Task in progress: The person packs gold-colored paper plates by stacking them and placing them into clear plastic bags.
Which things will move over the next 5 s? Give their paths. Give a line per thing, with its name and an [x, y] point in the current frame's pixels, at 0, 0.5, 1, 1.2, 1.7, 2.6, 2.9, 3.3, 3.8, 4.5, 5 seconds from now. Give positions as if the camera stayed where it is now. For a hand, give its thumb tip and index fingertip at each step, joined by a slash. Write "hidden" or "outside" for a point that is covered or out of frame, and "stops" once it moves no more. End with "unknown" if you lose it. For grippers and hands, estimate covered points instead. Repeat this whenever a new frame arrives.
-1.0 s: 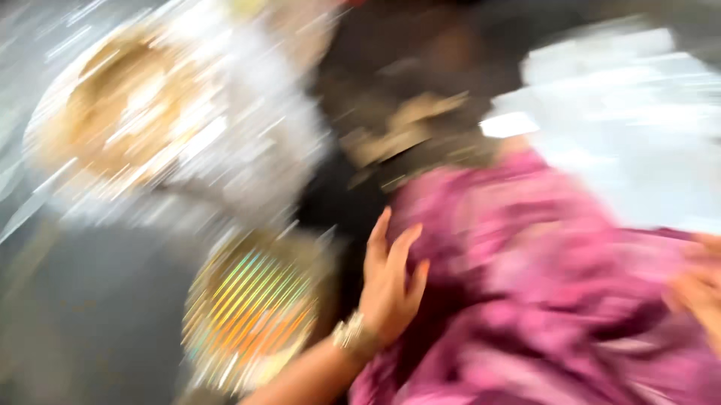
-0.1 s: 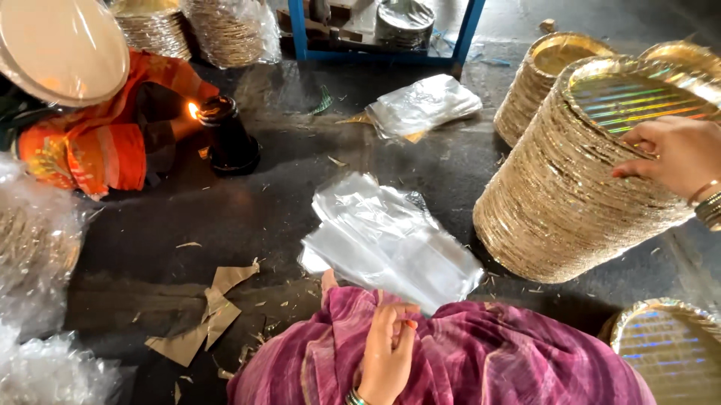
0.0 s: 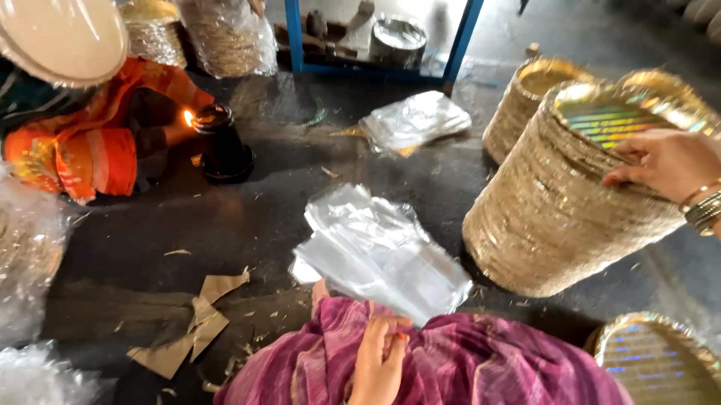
small stack of gold paper plates: [617, 129] [607, 151] outside outside outside outside outside outside outside outside outside
left hand: [403, 336]/[407, 326] [402, 313]/[412, 301] outside/[432, 349] outside outside outside outside outside outside outside outside
right hand: [606, 178]/[623, 153] [629, 206]/[644, 189] unknown

